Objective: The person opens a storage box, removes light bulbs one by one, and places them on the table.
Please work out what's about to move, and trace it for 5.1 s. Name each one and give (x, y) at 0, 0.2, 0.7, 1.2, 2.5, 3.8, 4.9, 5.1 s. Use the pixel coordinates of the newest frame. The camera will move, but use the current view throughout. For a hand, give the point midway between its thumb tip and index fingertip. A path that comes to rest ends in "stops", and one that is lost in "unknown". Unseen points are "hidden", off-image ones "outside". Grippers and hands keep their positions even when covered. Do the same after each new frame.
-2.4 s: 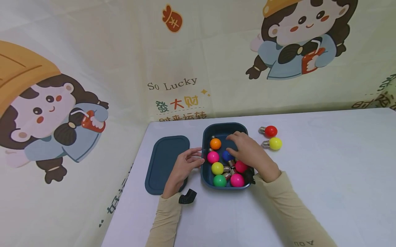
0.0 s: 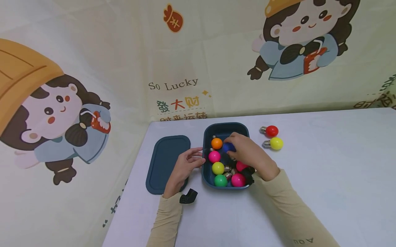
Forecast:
blue light bulb: (228, 148) (231, 147) (238, 143) (247, 141) (265, 149) (269, 153) stops
right hand: (227, 150) (229, 149) (237, 145) (245, 143) (264, 152) (267, 157) (256, 146) (251, 145)

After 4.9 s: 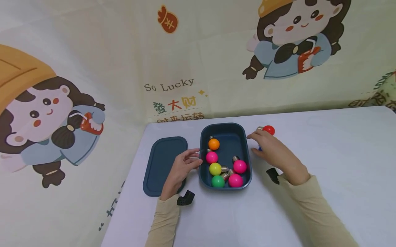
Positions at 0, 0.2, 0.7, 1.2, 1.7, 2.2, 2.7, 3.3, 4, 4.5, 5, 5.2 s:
orange light bulb: (213, 143) (213, 143) (213, 143) (213, 143) (213, 143) (213, 144) (213, 142) (212, 143) (213, 141) (216, 140) (223, 138) (228, 139)
right hand: (252, 145) (247, 144) (236, 142) (225, 142) (218, 142) (215, 142) (211, 142) (211, 142) (211, 142) (214, 141) (222, 141) (227, 142)

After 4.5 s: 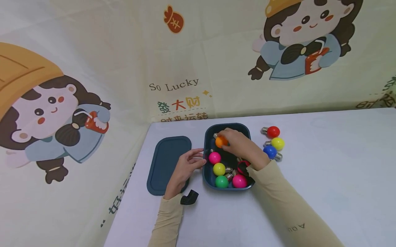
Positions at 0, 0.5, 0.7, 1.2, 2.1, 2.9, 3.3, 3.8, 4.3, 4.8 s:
orange light bulb: (221, 141) (227, 140) (232, 141) (244, 140) (274, 141) (291, 142) (292, 146) (290, 146) (294, 145) (294, 145)
right hand: (219, 143) (227, 143) (232, 144) (245, 143) (276, 144) (292, 145) (294, 148) (292, 148) (290, 145) (282, 142)

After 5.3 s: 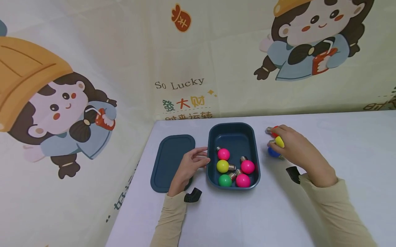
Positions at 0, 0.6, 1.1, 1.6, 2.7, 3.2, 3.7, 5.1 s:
pink light bulb: (223, 154) (223, 154) (223, 154) (223, 154) (222, 154) (225, 151) (229, 145) (272, 143)
right hand: (270, 140) (253, 142) (239, 146) (229, 148) (221, 155) (222, 151) (227, 149) (274, 144)

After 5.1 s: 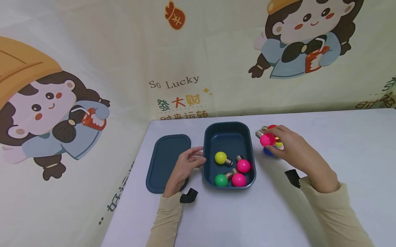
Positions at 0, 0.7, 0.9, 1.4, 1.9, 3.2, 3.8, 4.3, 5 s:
pink light bulb: (267, 140) (286, 145) (288, 148) (293, 152) (292, 154) (292, 154) (296, 155) stops
right hand: (268, 142) (287, 150) (289, 151) (294, 157) (293, 158) (291, 156) (279, 151) (261, 148) (243, 148)

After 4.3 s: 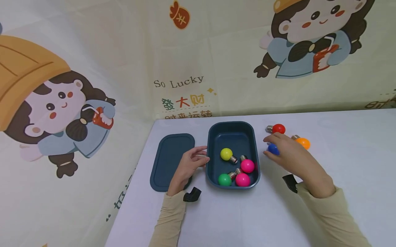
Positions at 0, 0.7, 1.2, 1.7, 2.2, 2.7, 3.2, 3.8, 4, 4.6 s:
yellow light bulb: (226, 154) (226, 154) (226, 154) (226, 154) (226, 161) (227, 161) (227, 160) (229, 153) (232, 151) (242, 147)
right hand: (266, 149) (247, 149) (236, 150) (230, 155) (224, 158) (223, 160) (222, 160) (224, 156) (227, 155) (239, 153)

